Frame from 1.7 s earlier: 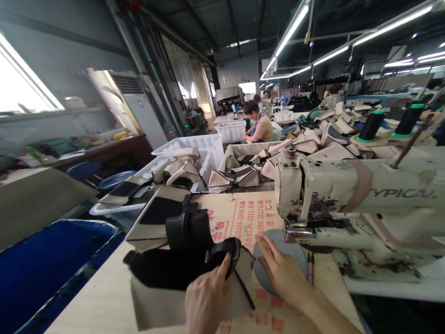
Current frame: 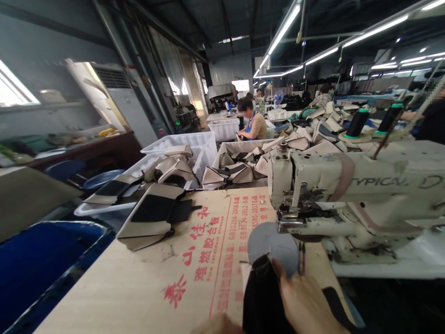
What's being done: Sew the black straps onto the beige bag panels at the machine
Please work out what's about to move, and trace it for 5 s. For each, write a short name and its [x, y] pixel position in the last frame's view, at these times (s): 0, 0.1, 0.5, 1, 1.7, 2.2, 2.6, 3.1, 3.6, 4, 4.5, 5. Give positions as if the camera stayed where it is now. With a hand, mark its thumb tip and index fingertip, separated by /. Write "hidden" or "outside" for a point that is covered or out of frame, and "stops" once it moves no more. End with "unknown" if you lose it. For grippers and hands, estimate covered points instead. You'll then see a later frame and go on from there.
beige and black bag panel with strap: [268, 302] [275, 302] [286, 297] [285, 298] [282, 285] [286, 284] [286, 305] [286, 301] [289, 297] [290, 298] [290, 297] [290, 293]
right hand: [295, 288]/[274, 263] [305, 290]/[283, 261] [310, 283]/[293, 254] [307, 278]/[291, 253] [309, 283]/[298, 273] [312, 282]/[296, 258] [303, 268]/[288, 247] [295, 260]/[283, 250] [294, 261]/[284, 257] [293, 260]/[294, 267] [295, 259]/[294, 266] [296, 258]/[283, 248]

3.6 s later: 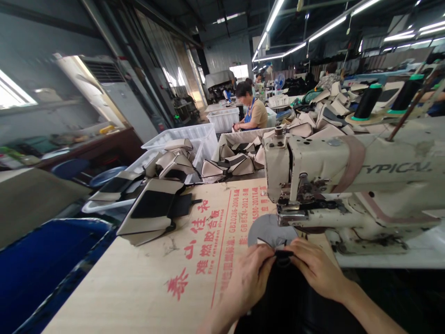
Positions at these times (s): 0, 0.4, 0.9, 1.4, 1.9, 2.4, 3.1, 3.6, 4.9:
beige and black bag panel with strap: [285, 299] [286, 301] [287, 299] [286, 294] [285, 292] [286, 292] [282, 291] [285, 293] [258, 258]
left hand: [270, 263]/[275, 256] [268, 263]/[285, 251] [272, 259]/[286, 251] [270, 253]/[271, 244] [272, 253]/[275, 245] [271, 248]/[278, 246] [267, 243]/[273, 234] [271, 241]/[278, 241] [266, 204]/[268, 209]
right hand: [292, 260]/[281, 255] [291, 258]/[291, 265] [292, 257]/[292, 263] [294, 256]/[280, 246] [293, 254]/[282, 249] [291, 253]/[279, 244] [287, 247]/[278, 242] [289, 247]/[277, 242] [282, 222]/[274, 222]

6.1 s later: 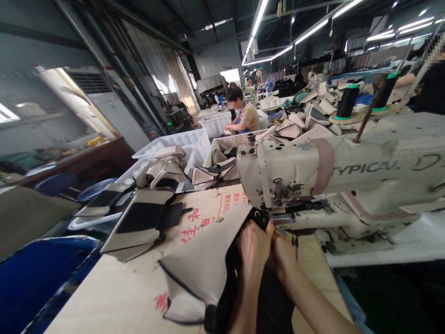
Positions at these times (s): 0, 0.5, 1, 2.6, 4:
beige and black bag panel with strap: [226, 276] [217, 270] [217, 269] [225, 272] [227, 264]
left hand: [267, 222]/[256, 230] [259, 220]/[254, 235] [261, 218]/[255, 232] [261, 215]/[255, 227] [260, 211]/[256, 223]
right hand: [267, 230]/[263, 230] [263, 225]/[259, 227] [264, 224]/[261, 225] [417, 237]/[424, 214] [267, 222]/[271, 236]

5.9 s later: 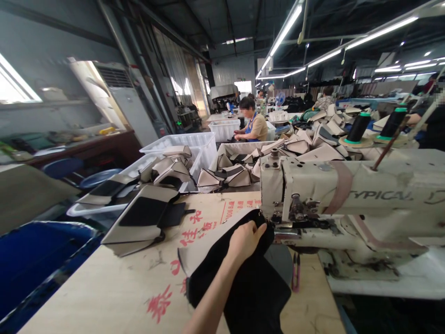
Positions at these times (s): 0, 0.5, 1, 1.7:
beige and black bag panel with strap: [236, 276] [242, 261] [242, 296] [219, 326]
left hand: [264, 226]/[258, 237] [262, 230]/[266, 216] [230, 288]/[221, 285] [209, 320]/[215, 307]

